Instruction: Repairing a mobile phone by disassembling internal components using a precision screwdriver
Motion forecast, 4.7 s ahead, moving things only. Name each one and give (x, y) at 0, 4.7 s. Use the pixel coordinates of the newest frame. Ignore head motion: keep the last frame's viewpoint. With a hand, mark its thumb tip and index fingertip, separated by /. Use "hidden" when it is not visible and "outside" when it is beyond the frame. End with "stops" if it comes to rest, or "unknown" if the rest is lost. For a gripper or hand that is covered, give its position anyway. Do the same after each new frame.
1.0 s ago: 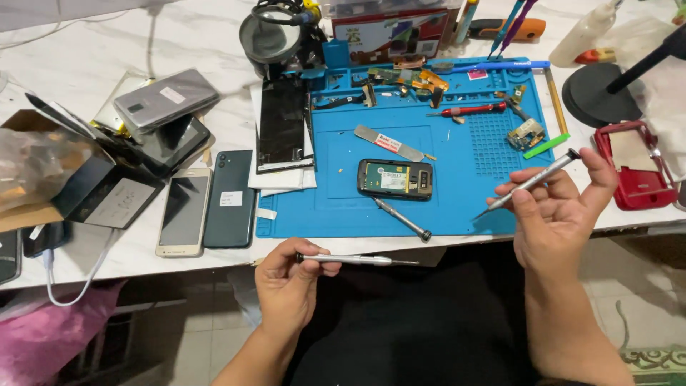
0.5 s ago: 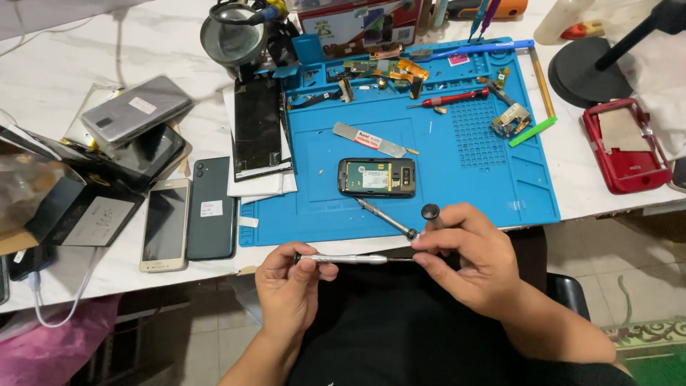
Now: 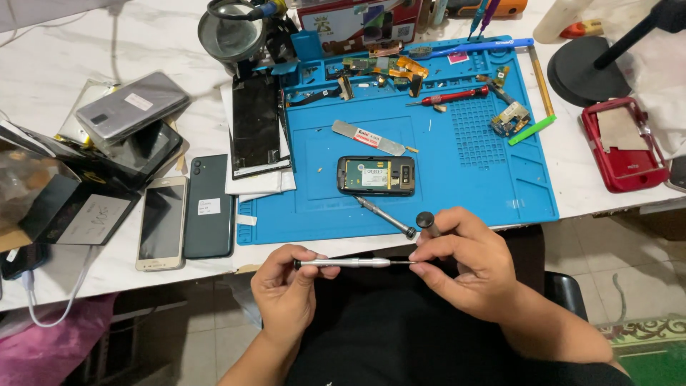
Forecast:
left hand: (311, 267)/(311, 258) outside
right hand: (415, 264)/(416, 257) (437, 86)/(424, 76)

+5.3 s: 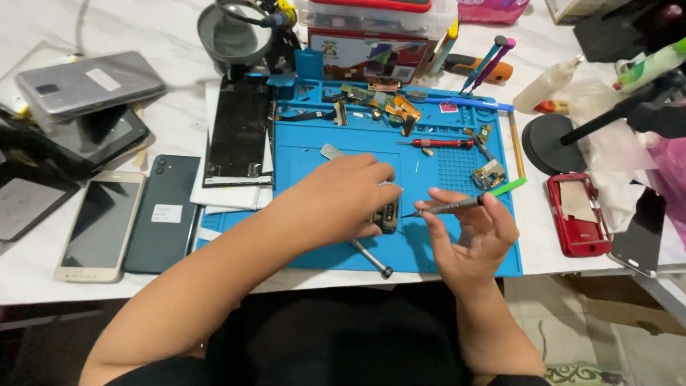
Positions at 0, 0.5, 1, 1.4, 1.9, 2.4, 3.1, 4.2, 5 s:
gray precision screwdriver with black cap: (448, 207) (478, 254) (473, 253) (448, 256) (447, 268) (460, 254) (456, 258) (447, 204) (437, 209)
small black phone with open back: (371, 209) (393, 229) (394, 224) (394, 222) (395, 220) (398, 220) (399, 219) (390, 197) (384, 211)
left hand: (373, 232)/(387, 195) (386, 251)/(450, 195) (377, 244)/(450, 196) (375, 237)/(448, 195) (381, 243)/(445, 197) (389, 244)/(449, 198) (388, 243)/(448, 195) (394, 225)/(437, 166) (329, 286)/(322, 291)
right hand: (426, 217)/(493, 193) (449, 255)/(516, 264) (443, 252)/(516, 260) (440, 259)/(465, 263) (418, 268)/(461, 279) (443, 272)/(485, 260) (444, 259)/(479, 265) (428, 215)/(461, 191) (424, 224)/(455, 196)

